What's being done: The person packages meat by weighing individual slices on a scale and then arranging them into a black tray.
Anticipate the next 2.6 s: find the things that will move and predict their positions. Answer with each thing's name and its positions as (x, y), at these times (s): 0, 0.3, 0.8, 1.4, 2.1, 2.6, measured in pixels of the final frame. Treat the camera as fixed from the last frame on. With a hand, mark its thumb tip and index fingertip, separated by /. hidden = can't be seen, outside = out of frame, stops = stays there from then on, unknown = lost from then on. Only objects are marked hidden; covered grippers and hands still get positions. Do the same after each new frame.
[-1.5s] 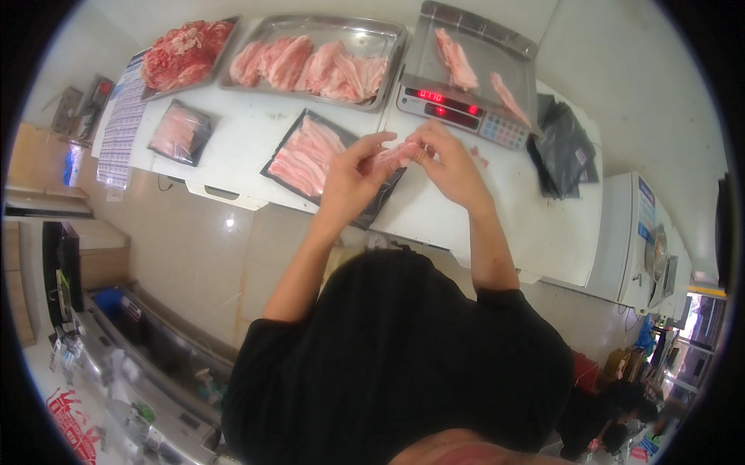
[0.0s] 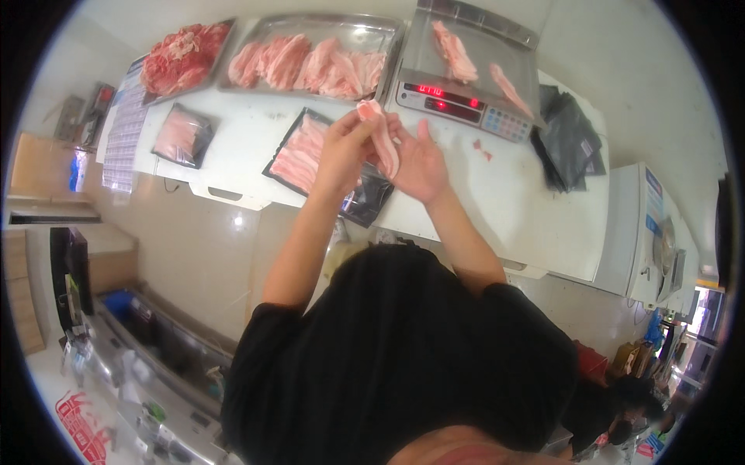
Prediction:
pork belly slice: (381, 137) (380, 168) (429, 221) (341, 162) stops
black and clear plastic pouch of pork slices: (322, 165) (322, 165) (329, 161) (308, 158) (317, 157) (318, 156)
left hand: (375, 117)/(388, 118) (356, 137)/(366, 136) (395, 200)/(383, 201) (390, 191)/(385, 188) (293, 149)/(293, 145) (292, 156)/(294, 146)
right hand: (426, 120)/(384, 111) (416, 162)/(380, 143) (439, 222)/(426, 208) (346, 159)/(335, 153) (347, 171)/(341, 168) (352, 185)/(336, 166)

